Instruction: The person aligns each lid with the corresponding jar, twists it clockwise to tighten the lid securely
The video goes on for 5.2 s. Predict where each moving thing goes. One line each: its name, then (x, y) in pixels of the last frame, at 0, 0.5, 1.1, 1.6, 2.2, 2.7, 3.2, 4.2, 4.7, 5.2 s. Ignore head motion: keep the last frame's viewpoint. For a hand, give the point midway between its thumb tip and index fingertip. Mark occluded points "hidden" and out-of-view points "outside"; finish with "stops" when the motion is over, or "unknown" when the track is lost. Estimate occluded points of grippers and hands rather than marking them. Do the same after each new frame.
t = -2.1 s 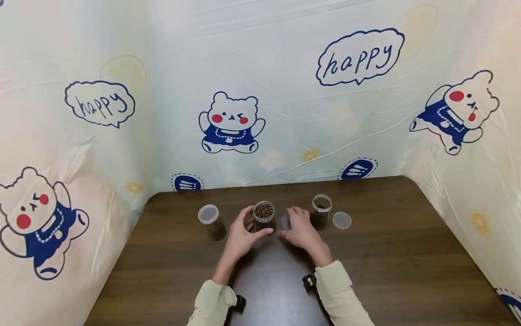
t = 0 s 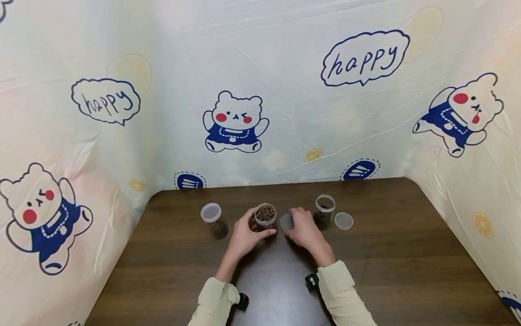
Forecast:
wide clear jar of brown beans: (265, 220) (264, 228) (264, 246) (262, 251) stops
larger clear plastic lid: (287, 222) (288, 228) (290, 249) (290, 254) (292, 255) (292, 255) (291, 245) (287, 239) (276, 241) (266, 247)
left hand: (262, 219) (261, 228) (262, 247) (260, 253) stops
right hand: (281, 222) (280, 226) (282, 246) (281, 254) (283, 256) (288, 259) (282, 246) (276, 241) (265, 243) (255, 249)

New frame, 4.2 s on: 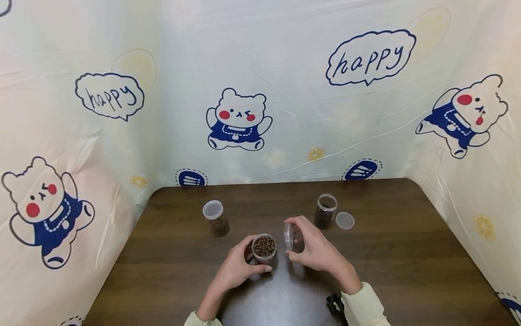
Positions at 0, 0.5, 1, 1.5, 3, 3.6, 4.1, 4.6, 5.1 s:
larger clear plastic lid: (289, 237) (278, 239) (268, 245) stops
right hand: (278, 239) (267, 241) (257, 247) stops

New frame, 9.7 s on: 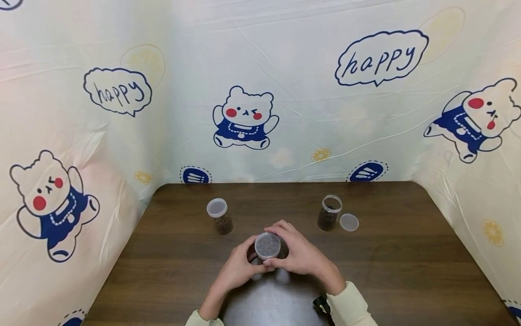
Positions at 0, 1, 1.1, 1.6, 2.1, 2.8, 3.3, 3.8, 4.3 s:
wide clear jar of brown beans: (268, 253) (268, 253) (268, 253) (267, 253) (268, 253) (269, 253) (268, 252) (271, 246) (276, 235)
larger clear plastic lid: (268, 245) (268, 246) (268, 245) (267, 246) (268, 245) (269, 246) (268, 245) (271, 238) (276, 228)
left hand: (263, 252) (264, 252) (264, 252) (263, 253) (264, 254) (264, 253) (264, 253) (265, 247) (269, 237)
right hand: (255, 247) (256, 248) (257, 249) (255, 247) (256, 250) (256, 250) (258, 251) (262, 243) (266, 233)

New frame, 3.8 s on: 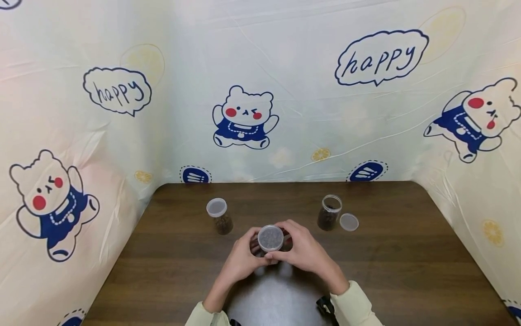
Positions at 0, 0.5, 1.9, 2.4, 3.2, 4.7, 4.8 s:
wide clear jar of brown beans: (270, 245) (275, 235) (283, 217) stops
larger clear plastic lid: (270, 237) (275, 228) (283, 210) stops
left hand: (265, 246) (269, 236) (277, 219) (277, 219) (275, 219) (309, 199) (311, 199)
right hand: (261, 243) (266, 233) (276, 214) (276, 214) (277, 213) (330, 198) (334, 199)

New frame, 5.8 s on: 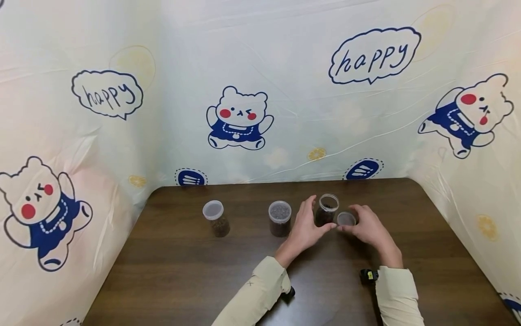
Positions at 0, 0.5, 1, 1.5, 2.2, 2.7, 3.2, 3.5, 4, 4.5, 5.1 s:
narrow clear jar of dark contents: (327, 209) (327, 209) (327, 208) (326, 207) (329, 211) (313, 222) (292, 238) (287, 246) (281, 252) stops
smaller clear plastic lid: (346, 220) (345, 219) (345, 218) (343, 219) (344, 216) (335, 218) (319, 236) (314, 249) (305, 259) stops
left hand: (318, 209) (319, 210) (322, 210) (323, 209) (324, 213) (309, 225) (290, 239) (283, 246) (279, 253) stops
right hand: (337, 218) (337, 219) (336, 219) (334, 221) (333, 218) (323, 219) (307, 236) (302, 250) (294, 260) stops

